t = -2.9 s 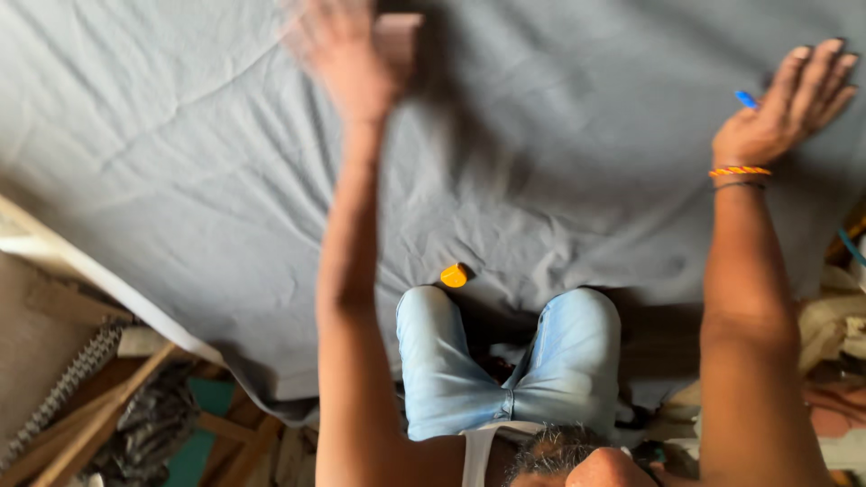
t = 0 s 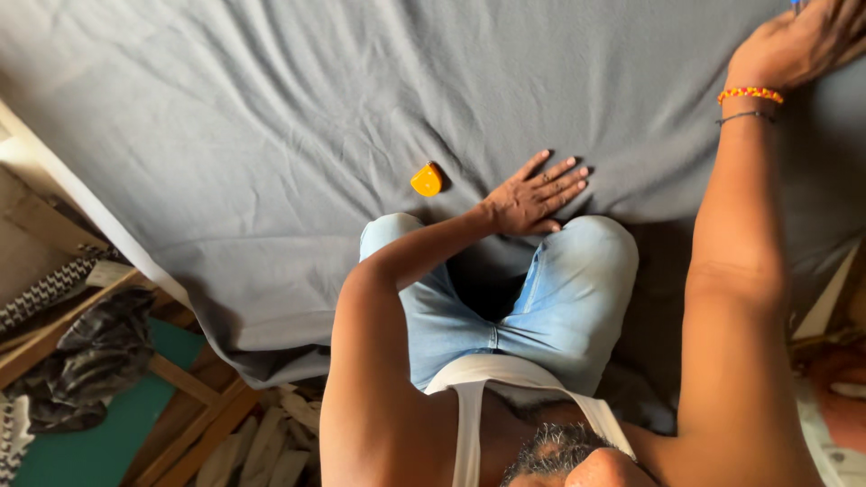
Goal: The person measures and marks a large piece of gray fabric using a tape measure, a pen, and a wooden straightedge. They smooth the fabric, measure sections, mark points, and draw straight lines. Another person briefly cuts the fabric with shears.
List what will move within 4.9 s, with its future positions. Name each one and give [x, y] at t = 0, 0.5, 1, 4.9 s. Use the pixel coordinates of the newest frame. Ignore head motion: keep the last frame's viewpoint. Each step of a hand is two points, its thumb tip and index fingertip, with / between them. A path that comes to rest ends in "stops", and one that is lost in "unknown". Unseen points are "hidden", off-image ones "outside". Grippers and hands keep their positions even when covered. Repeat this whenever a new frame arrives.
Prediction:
orange tape measure: [426, 180] [426, 180] hidden outside

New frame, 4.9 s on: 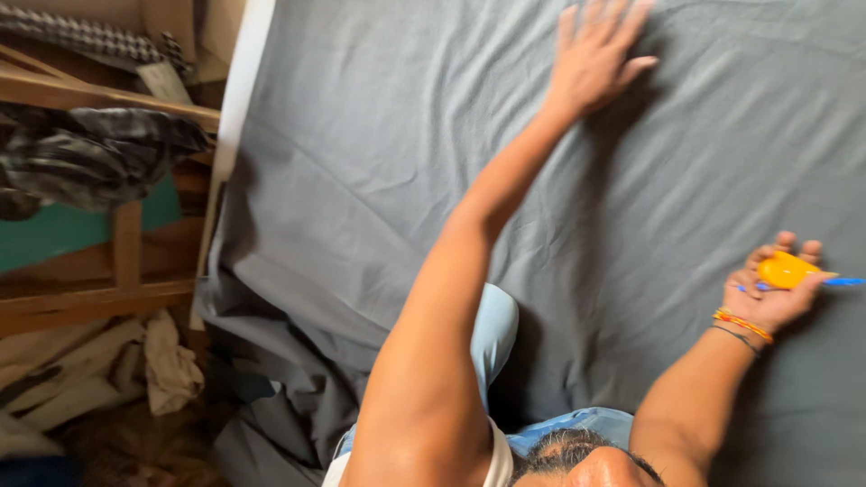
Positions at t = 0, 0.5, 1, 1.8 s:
orange tape measure: [785, 271] [791, 310] [798, 295] [569, 339]
blue and white pen: [812, 283] [779, 320] [825, 296] [603, 327]
left hand: [646, 58]/outside [337, 35]/[306, 19] [603, 109]/[601, 66] [565, 357]/[578, 317]
right hand: [838, 282]/[815, 257] [835, 314]/[815, 283] [865, 304]/[839, 265] [595, 328]/[579, 322]

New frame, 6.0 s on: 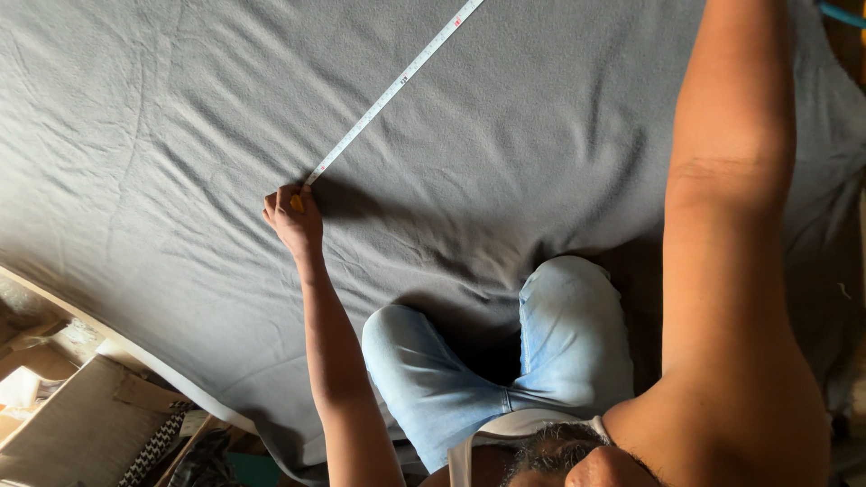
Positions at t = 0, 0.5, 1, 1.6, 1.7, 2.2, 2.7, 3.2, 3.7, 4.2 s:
orange tape measure: [296, 202] [299, 201] [287, 206] [284, 207] [291, 199] [239, 261] [248, 257] stops
blue and white pen: hidden hidden outside [399, 139] [401, 136] [415, 131] [395, 129] [350, 191] [353, 185] [344, 192]
left hand: [307, 188]/[301, 190] [310, 187]/[305, 187] [313, 174]/[304, 177] [322, 163]/[305, 154] [328, 157]/[311, 148] [278, 222]/[270, 224] [283, 220]/[276, 223] stops

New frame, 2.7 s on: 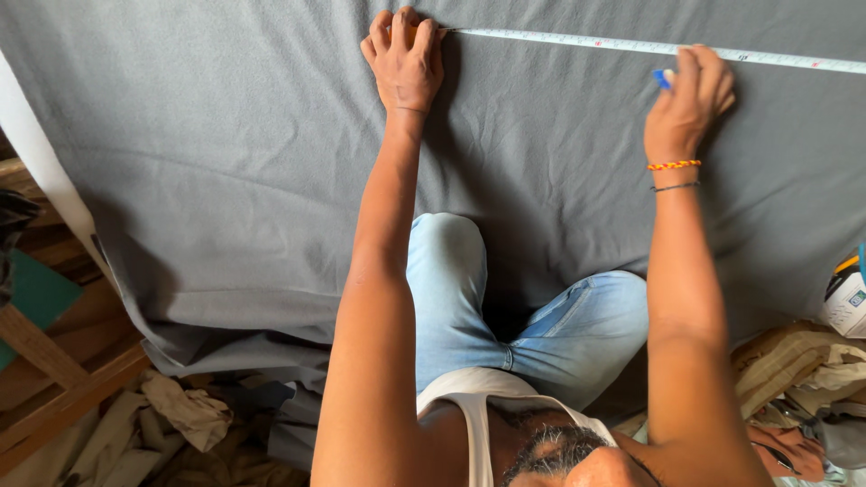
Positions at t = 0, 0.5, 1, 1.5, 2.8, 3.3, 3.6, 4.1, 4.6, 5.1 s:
orange tape measure: [417, 35] [416, 29] [416, 33] [414, 34] [418, 31] [433, 31] [419, 81] [350, 159] [296, 220] [296, 220]
blue and white pen: [663, 80] [605, 93] [612, 91] [556, 78] [654, 98] outside outside [813, 234] [604, 188] [556, 137]
long wooden straightedge: hidden hidden hidden hidden hidden outside outside outside [666, 6] outside
left hand: [440, 27]/[430, 22] [439, 25]/[429, 23] [437, 30]/[428, 25] [442, 30]/[431, 27] [434, 42]/[428, 21] [403, 20]/[400, 9] [390, 59]/[389, 51] [320, 146]/[295, 150] [401, 144]/[352, 124] [410, 151]/[363, 130]
right hand: [680, 76]/[687, 51] [597, 88]/[633, 51] [589, 81]/[585, 69] [535, 59]/[534, 53] [647, 76]/[648, 57] outside outside [782, 214]/[831, 220] [567, 171]/[610, 165] [512, 117]/[561, 116]

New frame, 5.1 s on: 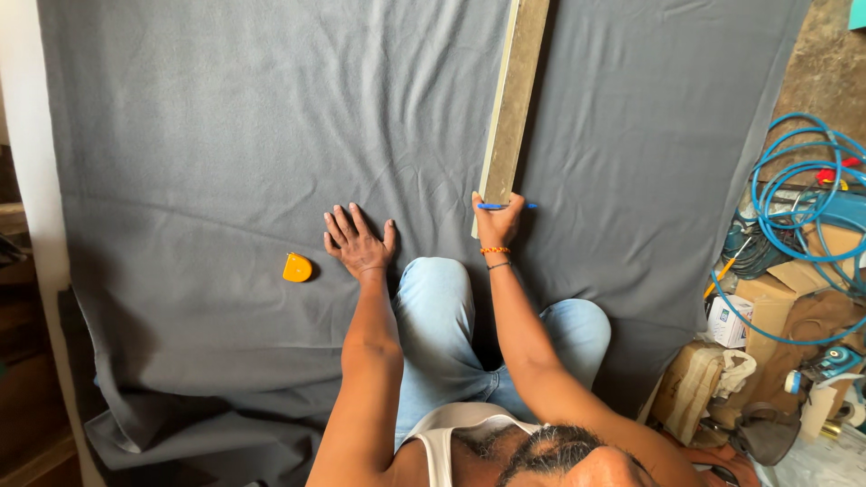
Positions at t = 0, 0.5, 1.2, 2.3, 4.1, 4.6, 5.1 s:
blue and white pen: [506, 206] [497, 226] [502, 233] [507, 245] [583, 169] [542, 150] [506, 133]
long wooden straightedge: [514, 108] [505, 120] [499, 165] [503, 178] [504, 146] [515, 138] [502, 191]
left hand: [390, 219]/[349, 202] [390, 220]/[351, 201] [391, 223]/[352, 207] [392, 223]/[353, 207] [512, 217]/[508, 193] [509, 233]/[505, 209] [514, 242]/[511, 215]
right hand: [473, 192]/[507, 191] [463, 216]/[500, 211] [461, 225]/[500, 219] [468, 242]/[506, 228] [570, 162]/[577, 166] unknown

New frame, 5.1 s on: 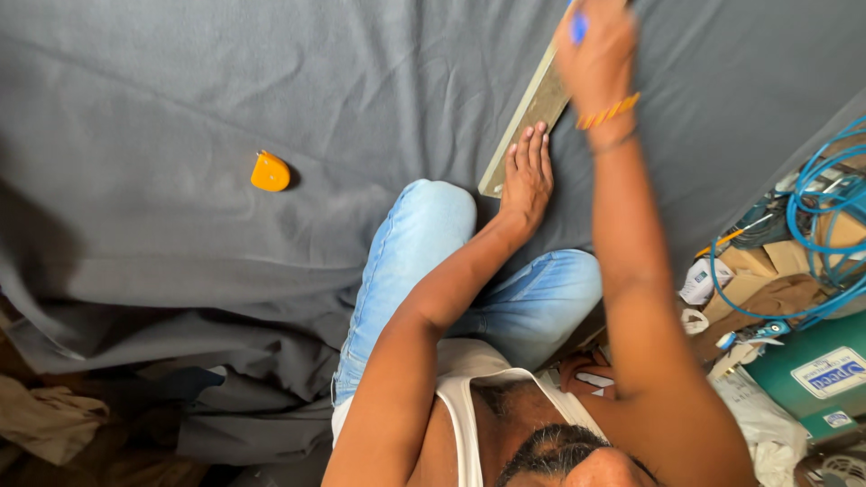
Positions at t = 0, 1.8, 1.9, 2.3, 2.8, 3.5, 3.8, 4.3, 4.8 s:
blue and white pen: [579, 27] hidden hidden hidden outside [567, 152] [664, 205] [639, 302] [713, 247]
long wooden straightedge: [540, 101] [567, 52] [572, 45] [575, 32] [571, 30] outside [717, 108] [711, 215] [777, 187]
left hand: [535, 171]/[541, 136] [529, 171]/[535, 138] [527, 172]/[534, 140] [524, 174]/[532, 142] [523, 173]/[530, 141] [444, 208]/[433, 175] [454, 228]/[442, 187] [449, 220]/[435, 179] [449, 225]/[435, 185]

